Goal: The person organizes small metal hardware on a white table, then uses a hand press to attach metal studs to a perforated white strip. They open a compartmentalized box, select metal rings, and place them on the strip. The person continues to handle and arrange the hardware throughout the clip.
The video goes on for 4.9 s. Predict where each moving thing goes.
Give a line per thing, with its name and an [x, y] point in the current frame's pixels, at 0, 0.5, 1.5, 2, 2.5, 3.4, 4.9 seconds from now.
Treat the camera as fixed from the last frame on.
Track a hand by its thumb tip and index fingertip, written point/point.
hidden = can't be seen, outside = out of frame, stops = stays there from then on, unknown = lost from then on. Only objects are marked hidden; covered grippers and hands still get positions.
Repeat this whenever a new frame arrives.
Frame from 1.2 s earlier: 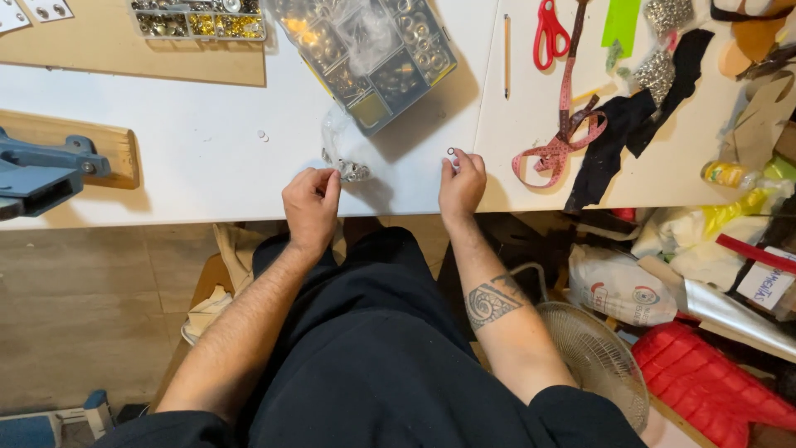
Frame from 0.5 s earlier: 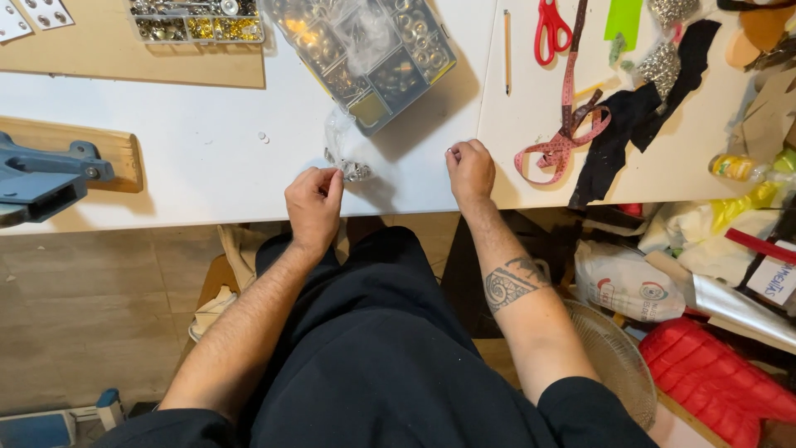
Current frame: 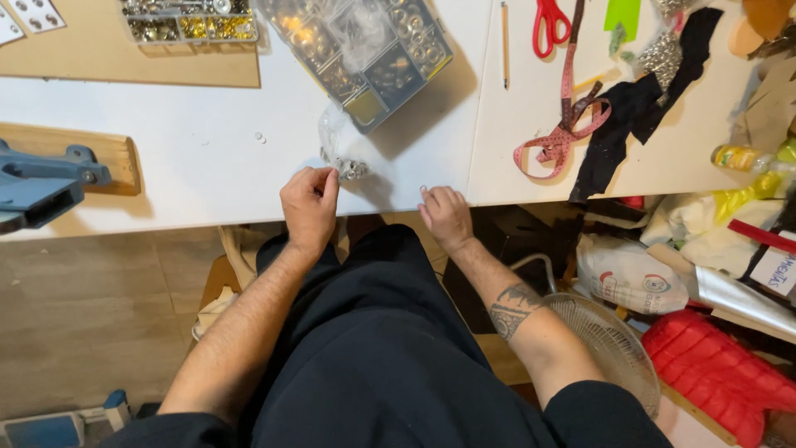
small clear plastic bag of metal hardware: [345, 154] [345, 154] [345, 154] [345, 154] [345, 154] [345, 154] [360, 188]
left hand: [333, 172]/[334, 174] [335, 174]/[335, 176] [334, 175]/[334, 178] [328, 172]/[329, 174] [326, 171]/[327, 174] [329, 174]/[328, 177] [349, 195]/[342, 176]
right hand: [420, 203]/[422, 191] [413, 210]/[420, 219] [341, 173]/[345, 166] [435, 116]/[439, 105] [407, 176]/[410, 182] [380, 184]/[380, 184] [365, 185]/[366, 191]

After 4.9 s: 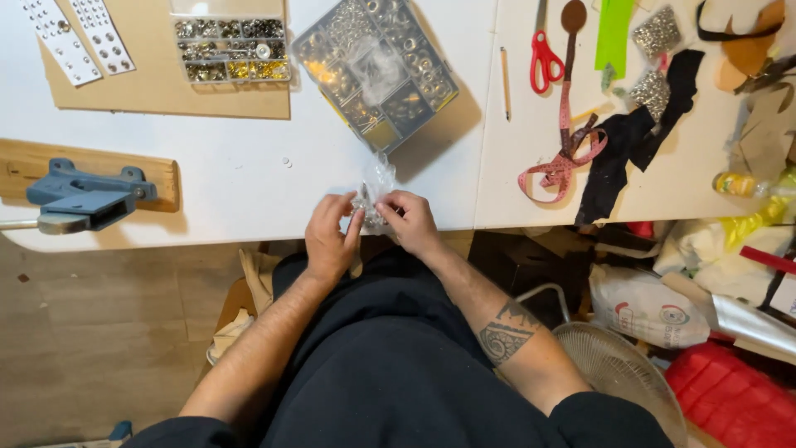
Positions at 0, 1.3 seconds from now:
small clear plastic bag of metal hardware: [372, 202] [474, 196]
left hand: [361, 208]/[356, 192] [427, 201]/[419, 178]
right hand: [376, 201]/[377, 207] [472, 191]/[472, 184]

